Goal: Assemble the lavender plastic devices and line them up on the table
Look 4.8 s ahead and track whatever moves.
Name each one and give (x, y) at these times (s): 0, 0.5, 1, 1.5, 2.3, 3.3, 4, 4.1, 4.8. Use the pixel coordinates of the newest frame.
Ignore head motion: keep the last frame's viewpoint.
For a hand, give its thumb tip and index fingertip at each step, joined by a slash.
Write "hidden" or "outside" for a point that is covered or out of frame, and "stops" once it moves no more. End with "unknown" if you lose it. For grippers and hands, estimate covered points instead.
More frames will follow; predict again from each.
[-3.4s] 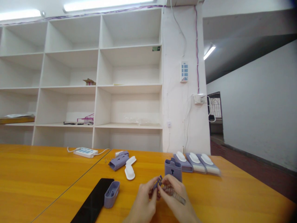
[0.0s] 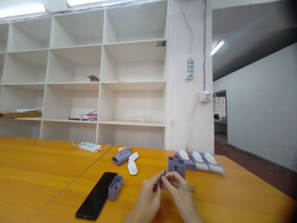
small flat lavender plate: (162, 176) (163, 177) (161, 178) (161, 178) (158, 181) (158, 185) (158, 181) (158, 183) (171, 205)
metal coil spring: (183, 187) (182, 186) (180, 187) (180, 187) (182, 203) (179, 199) (175, 199) (174, 191) (171, 189)
left hand: (162, 184)/(165, 172) (165, 184)/(170, 177) (165, 185)/(170, 179) (165, 184)/(169, 177) (159, 185)/(163, 181) (163, 182)/(166, 184) (160, 181)/(162, 180) (161, 183)/(162, 180) (155, 186)/(157, 191)
right hand: (162, 176)/(164, 180) (162, 176)/(166, 181) (161, 178)/(166, 184) (161, 179)/(165, 184) (163, 188)/(159, 180) (164, 187)/(157, 184) (162, 190)/(158, 181) (161, 188)/(160, 185) (161, 185)/(167, 191)

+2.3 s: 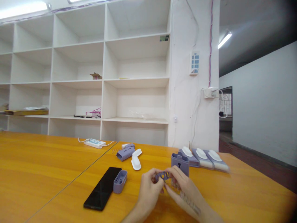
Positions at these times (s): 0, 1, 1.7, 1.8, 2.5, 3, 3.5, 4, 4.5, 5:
small flat lavender plate: (161, 176) (162, 180) (162, 176) (162, 178) (175, 199) (175, 199) (176, 200) (175, 199) (173, 204) (175, 211)
metal coil spring: (186, 198) (183, 194) (179, 194) (178, 186) (174, 184) (175, 182) (175, 182) (175, 183) (169, 181) (164, 176)
lavender oval end cap: (120, 181) (120, 181) (120, 181) (120, 181) (120, 181) (120, 181) (129, 187) (137, 194) (150, 160) (163, 164)
left hand: (163, 180)/(167, 177) (167, 178)/(170, 180) (164, 177)/(166, 176) (165, 178)/(165, 176) (159, 181)/(160, 186) (137, 163)/(138, 162) (128, 170)/(124, 166) (143, 186)/(140, 179) (146, 156)/(146, 155) (156, 162)/(157, 167)
right hand: (167, 183)/(163, 176) (167, 182)/(160, 180) (166, 185)/(161, 177) (165, 183)/(163, 180) (165, 180)/(171, 186) (167, 179)/(171, 175) (178, 171)/(176, 169) (169, 177)/(172, 182) (164, 178)/(167, 188) (161, 178)/(165, 192)

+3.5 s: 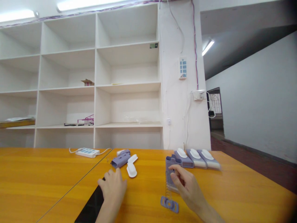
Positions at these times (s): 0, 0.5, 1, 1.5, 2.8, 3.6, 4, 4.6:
small flat lavender plate: (170, 204) (170, 203) (167, 209) (169, 216) hidden hidden hidden hidden
metal coil spring: (168, 186) (169, 187) (163, 186) (158, 181) stops
lavender oval end cap: (122, 197) (131, 203) (141, 167) (153, 170) (157, 170) (158, 170) (159, 171) (160, 172)
left hand: (122, 179)/(119, 174) (138, 194)/(135, 187) (140, 162)/(140, 160) (149, 168)/(151, 173) (151, 169)/(151, 169) (152, 169)/(153, 169) (152, 170)/(153, 171) (155, 172)/(154, 174)
right hand: (171, 174)/(169, 172) (163, 181)/(166, 186) (158, 183)/(162, 193) (155, 183)/(160, 198) (156, 181)/(154, 194) (156, 180)/(154, 194) (158, 181)/(155, 194) (156, 182)/(158, 198)

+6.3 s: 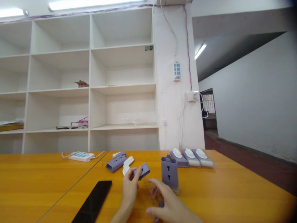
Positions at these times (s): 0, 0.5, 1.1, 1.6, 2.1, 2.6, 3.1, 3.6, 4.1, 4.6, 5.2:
small flat lavender plate: (159, 209) (157, 200) (167, 177) (170, 171) (162, 171) stops
metal coil spring: (150, 187) (150, 191) (159, 186) (168, 190) (165, 191) (164, 194) (164, 195) (164, 192) (164, 193) (165, 191) (165, 191)
lavender oval end cap: (142, 172) (143, 181) (155, 191) (168, 207) (167, 209) stops
left hand: (141, 168)/(141, 170) (145, 173)/(141, 181) (156, 204)/(156, 179) (166, 216)/(164, 194) (155, 187)/(154, 171) (152, 177)/(158, 169) (156, 179)/(158, 176) (155, 175)/(157, 173) (154, 174)/(156, 172) (154, 174)/(154, 166) outside/(167, 187)
right hand: (152, 213)/(149, 182) (153, 215)/(150, 197) (160, 177)/(159, 164) (164, 170)/(163, 159) (157, 181)/(157, 171) (157, 179)/(156, 179) (155, 181)/(153, 183) (154, 180)/(155, 186) (156, 180)/(152, 178) (159, 182)/(157, 171) (167, 170)/(163, 167)

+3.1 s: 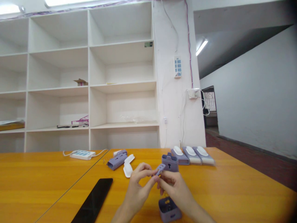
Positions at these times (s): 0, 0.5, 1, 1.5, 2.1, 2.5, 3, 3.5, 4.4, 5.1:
small flat lavender plate: (160, 170) (160, 168) (160, 170) (161, 169) (161, 169) (165, 168) (164, 168) (165, 168) (177, 154) (167, 151)
metal coil spring: (165, 193) (165, 190) (165, 191) (166, 189) (166, 188) (167, 187) (167, 188) (166, 187) (156, 168) (163, 139)
lavender oval end cap: (170, 209) (170, 209) (169, 209) (169, 207) (169, 207) (169, 206) (169, 204) (168, 203) (142, 167) (158, 125)
lavender device body with keyhole slots: (170, 165) (170, 165) (170, 165) (170, 165) (170, 165) (170, 165) (170, 165) (170, 165) (170, 165) (182, 171)
left hand: (157, 177)/(159, 174) (155, 173)/(157, 171) (154, 172)/(157, 170) (155, 172)/(154, 164) (173, 222)/(168, 185) (173, 222)/(170, 188) (173, 220)/(172, 189) (171, 221)/(168, 186) (142, 163)/(139, 155) (162, 124)/(157, 122)
right hand: (156, 179)/(153, 181) (155, 178)/(156, 183) (156, 178)/(153, 175) (160, 179)/(158, 169) (168, 167)/(164, 165) (165, 171)/(164, 166) (164, 171)/(165, 167) (166, 167)/(164, 164) (180, 155)/(177, 155) (171, 175)/(169, 161)

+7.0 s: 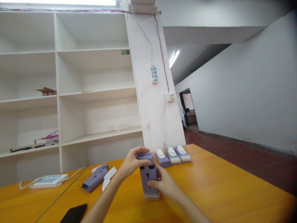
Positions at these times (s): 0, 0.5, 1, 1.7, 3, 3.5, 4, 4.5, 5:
lavender oval end cap: (146, 159) (144, 162) (143, 162) (143, 162) (144, 165) (143, 166) (145, 164) (146, 164) hidden
lavender device body with keyhole slots: (149, 181) (148, 183) (147, 186) stops
left hand: (151, 164)/(150, 152) (150, 165)/(148, 154) (148, 165)/(146, 154) (147, 165)/(146, 154) (148, 171)/(147, 160) (148, 171)/(148, 161) (143, 160)/(148, 155) (154, 152)/(156, 152) (156, 157)/(156, 164)
right hand: (149, 184)/(147, 168) (146, 175)/(146, 166) (145, 173)/(145, 167) (144, 173)/(145, 165) (143, 174)/(143, 167) (142, 183)/(143, 172) (141, 189)/(142, 180) stops

